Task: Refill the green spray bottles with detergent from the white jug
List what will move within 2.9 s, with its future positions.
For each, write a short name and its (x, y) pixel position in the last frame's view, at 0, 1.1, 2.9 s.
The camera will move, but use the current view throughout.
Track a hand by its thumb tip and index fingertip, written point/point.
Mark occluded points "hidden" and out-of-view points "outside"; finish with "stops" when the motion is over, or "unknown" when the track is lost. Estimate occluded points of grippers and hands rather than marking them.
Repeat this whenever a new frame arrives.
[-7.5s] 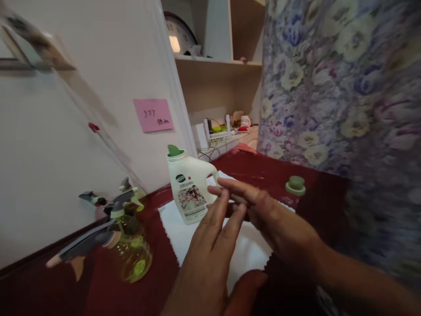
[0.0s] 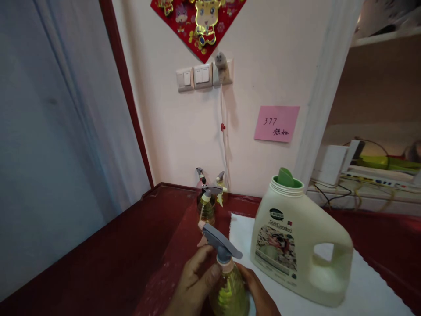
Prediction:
green ribbed spray bottle: (230, 291) (229, 293) (223, 246)
gray and peach trigger spray head: (221, 243) (123, 213) hidden
left hand: (220, 264)/(225, 246) (143, 219)/(142, 211) (226, 246)/(209, 213)

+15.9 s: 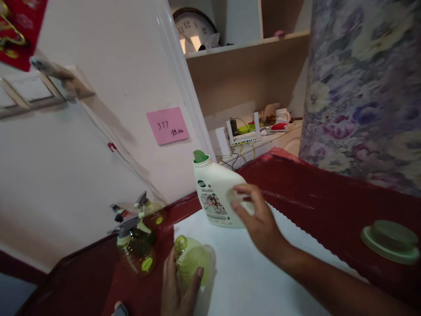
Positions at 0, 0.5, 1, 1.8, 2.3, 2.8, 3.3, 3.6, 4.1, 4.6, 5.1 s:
green ribbed spray bottle: (192, 262) (196, 264) (196, 264) (196, 264) (196, 264) (196, 264) (196, 264) (199, 264) (211, 270) stops
gray and peach trigger spray head: (120, 310) (120, 310) outside (7, 298) (114, 188) (163, 222) (173, 231) (178, 235) (184, 243) stops
left hand: (194, 264)/(177, 248) (182, 270)/(170, 243) outside outside/(27, 311) (123, 204)/(126, 199) (172, 230)/(168, 221) (179, 245)/(177, 235) (182, 248)/(182, 238) (190, 253)/(187, 243) stops
right hand: (235, 203)/(235, 192) (220, 285)/(209, 265) (218, 296)/(205, 280) (220, 281)/(210, 267) (221, 285)/(208, 271) (222, 286)/(209, 273) (214, 287)/(205, 247) (208, 296)/(202, 245) (211, 298)/(206, 257) (211, 301)/(207, 243) (187, 244)/(175, 238)

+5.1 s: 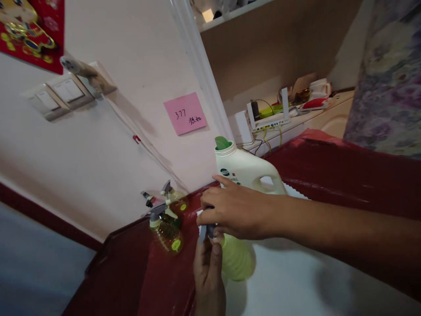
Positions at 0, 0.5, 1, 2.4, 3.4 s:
left hand: (215, 242)/(214, 229) (228, 245)/(220, 233) (228, 245)/(220, 237) (229, 240)/(217, 231) (224, 235)/(221, 234)
right hand: (214, 231)/(201, 224) (219, 237)/(213, 236) stops

